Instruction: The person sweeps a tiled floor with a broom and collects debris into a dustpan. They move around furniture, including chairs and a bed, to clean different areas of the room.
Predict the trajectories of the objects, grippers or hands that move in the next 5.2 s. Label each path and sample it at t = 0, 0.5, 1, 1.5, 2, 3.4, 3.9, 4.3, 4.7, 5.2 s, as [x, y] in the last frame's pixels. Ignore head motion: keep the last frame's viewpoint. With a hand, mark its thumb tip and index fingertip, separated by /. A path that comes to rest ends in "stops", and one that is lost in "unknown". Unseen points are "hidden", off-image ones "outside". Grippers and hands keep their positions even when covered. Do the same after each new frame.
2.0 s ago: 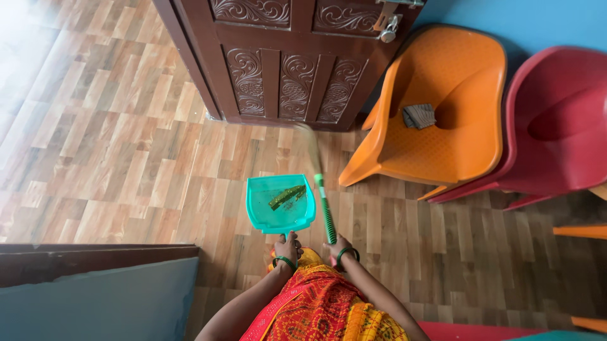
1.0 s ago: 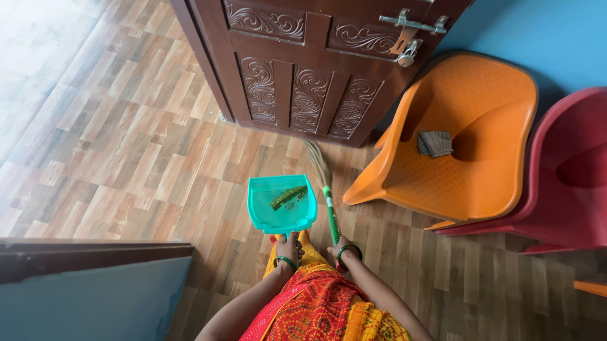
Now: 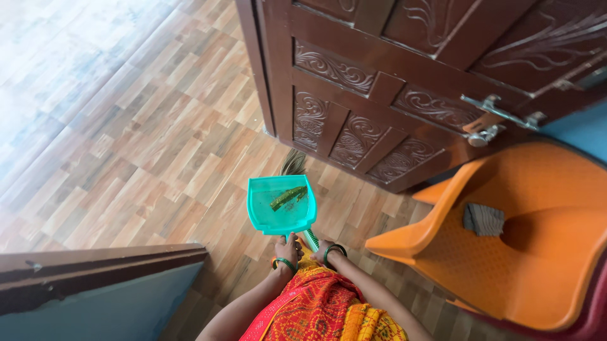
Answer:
teal plastic dustpan: [282, 205] [292, 184] [275, 198] [270, 229] [271, 263] [284, 239] [279, 232] [271, 227] [262, 210] [241, 193]
grass broom with green handle: [298, 207] [314, 170] [293, 180] [279, 221] [288, 293] [306, 198] [319, 175] [275, 179] [285, 145] [248, 189]
left hand: [293, 231]/[295, 236] [310, 204]/[315, 207] [299, 210]/[305, 212] [296, 239]/[303, 239] [301, 269]/[307, 267] [310, 248]/[316, 249] [307, 239]/[312, 239] [299, 232]/[304, 233] [289, 217]/[295, 218] [267, 202]/[274, 203]
right hand: [310, 257]/[319, 251] [335, 213]/[341, 205] [321, 209]/[326, 207] [322, 238]/[317, 231] [340, 272]/[337, 262] [350, 224]/[350, 217] [335, 208]/[341, 209] [308, 196]/[311, 196] [306, 183]/[310, 182] [295, 209]/[298, 206]

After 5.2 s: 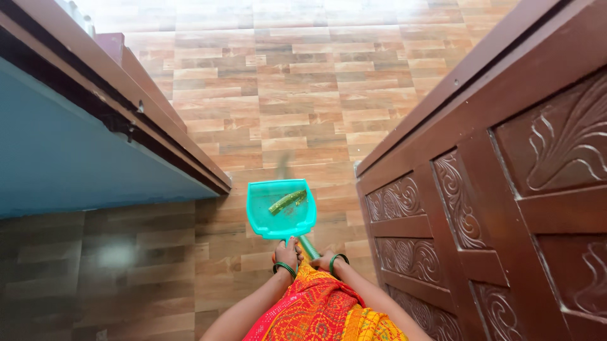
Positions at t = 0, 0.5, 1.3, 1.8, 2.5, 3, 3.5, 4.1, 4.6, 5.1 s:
teal plastic dustpan: [281, 209] [266, 205] [300, 229] [297, 270] [286, 312] outside outside outside outside outside
grass broom with green handle: [289, 210] [261, 219] [306, 226] [336, 212] [287, 324] [276, 285] [251, 329] [197, 309] [189, 303] [129, 308]
left hand: [292, 236]/[296, 241] [281, 229]/[286, 233] [323, 246]/[329, 248] [326, 280]/[333, 280] [318, 314]/[324, 311] [302, 337]/[308, 331] [281, 335]/[288, 328] [240, 326]/[248, 318] [215, 327]/[223, 319] [189, 333]/[199, 321]
right hand: [307, 263]/[312, 263] [303, 260]/[306, 253] [349, 257]/[349, 249] [353, 254]/[361, 257] [343, 315]/[340, 307] [316, 308]/[321, 302] [303, 309]/[308, 304] [256, 301]/[259, 293] [236, 284]/[245, 280] [197, 304]/[205, 296]

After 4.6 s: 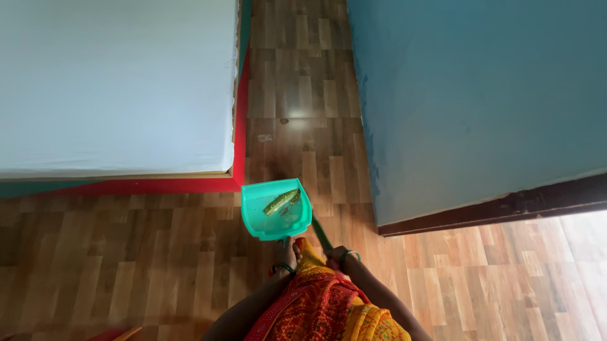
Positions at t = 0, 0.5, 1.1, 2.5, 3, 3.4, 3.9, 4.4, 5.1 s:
teal plastic dustpan: [276, 209] [274, 189] [259, 159] [242, 117] [248, 102] [259, 90] [271, 77] [263, 63] [261, 39]
grass broom with green handle: [305, 206] [309, 163] [307, 159] [289, 95] [273, 109] [307, 78] [272, 97] [307, 56] [301, 57]
left hand: [289, 233]/[293, 239] [286, 211]/[293, 218] [270, 179]/[274, 185] [254, 137]/[255, 144] [259, 121]/[260, 128] [268, 109]/[271, 115] [277, 99]/[278, 104] [269, 84]/[270, 90] [264, 57]/[266, 64]
right hand: [319, 248]/[322, 256] [308, 216]/[313, 221] [301, 189]/[303, 197] [278, 134]/[281, 141] [282, 137]/[285, 144] [293, 114]/[297, 120] [289, 131]/[297, 136] [290, 93]/[295, 100] [285, 82]/[287, 93]

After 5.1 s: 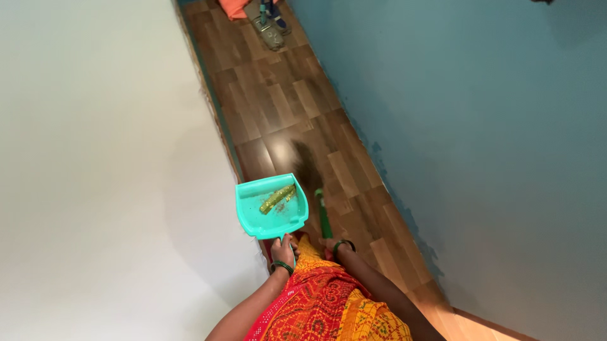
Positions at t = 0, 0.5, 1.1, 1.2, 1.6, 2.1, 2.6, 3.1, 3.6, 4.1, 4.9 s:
teal plastic dustpan: [271, 207] [250, 189] [241, 163] [241, 160] [249, 140] [247, 126] [232, 104] [220, 99] [216, 89] [215, 71] [207, 47]
grass broom with green handle: [319, 195] [275, 174] [299, 139] [301, 130] [260, 140] [295, 117] [248, 97] [265, 97] [237, 78] [260, 69] [228, 57]
left hand: [286, 232]/[291, 237] [268, 209]/[272, 214] [260, 181]/[265, 185] [261, 178]/[265, 182] [266, 159]/[271, 164] [262, 144]/[268, 149] [245, 122]/[251, 128] [233, 117]/[238, 122] [231, 105]/[237, 110] [231, 85]/[237, 91] [222, 60]/[229, 66]
right hand: [315, 239]/[321, 250] [289, 213]/[297, 218] [292, 171]/[297, 181] [290, 165]/[296, 174] [279, 167]/[282, 175] [291, 146]/[295, 157] [260, 127]/[266, 134] [265, 121]/[267, 135] [249, 108]/[254, 115] [265, 94]/[268, 102] [246, 75]/[251, 85]

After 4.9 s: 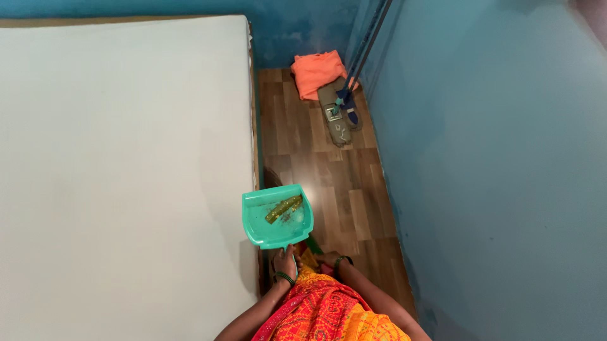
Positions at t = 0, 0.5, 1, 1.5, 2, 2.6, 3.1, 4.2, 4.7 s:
teal plastic dustpan: [277, 217] [271, 192] [268, 178] [266, 169] [273, 140] [301, 132] [333, 128] [352, 158] [356, 198]
grass broom with green handle: [296, 219] [312, 164] [290, 169] [292, 144] [304, 131] [335, 130] [368, 149] [363, 194] [360, 271]
left hand: [290, 240]/[295, 246] [282, 214]/[286, 219] [278, 202]/[278, 203] [279, 189]/[276, 186] [284, 161]/[289, 167] [308, 154]/[309, 163] [330, 150]/[330, 157] [332, 170]/[327, 174] [330, 203]/[323, 205]
right hand: [310, 251]/[313, 262] [301, 207]/[301, 215] [301, 191]/[301, 199] [296, 183]/[299, 193] [309, 161]/[312, 170] [336, 154]/[334, 163] [354, 162]/[349, 172] [332, 197]/[323, 202] [327, 244]/[316, 243]

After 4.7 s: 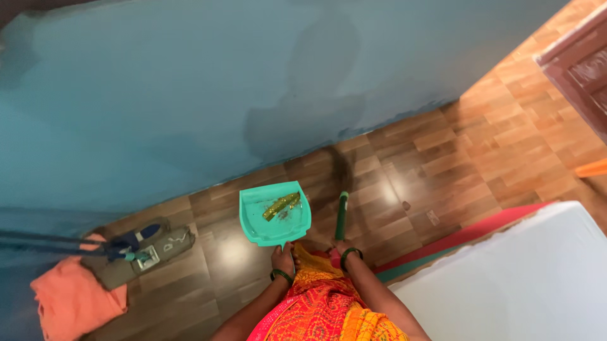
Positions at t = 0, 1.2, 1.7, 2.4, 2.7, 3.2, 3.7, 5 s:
teal plastic dustpan: [275, 213] [357, 192] [383, 187] [407, 186] [425, 185] [435, 181] [431, 179] [454, 171]
grass broom with green handle: [343, 197] [389, 180] [439, 204] [413, 188] [465, 202] [446, 191] [478, 212] [488, 238]
left hand: [288, 240]/[291, 247] [365, 217]/[366, 223] [388, 215]/[386, 223] [408, 215]/[408, 221] [425, 211]/[422, 220] [425, 208]/[423, 214] [416, 203]/[412, 209] [439, 192]/[434, 198]
right hand: [327, 233]/[328, 243] [385, 230]/[387, 235] [422, 234]/[420, 247] [418, 235]/[416, 245] [446, 234]/[441, 246] [430, 237]/[432, 242] [433, 241]/[434, 250] [453, 232]/[443, 242]

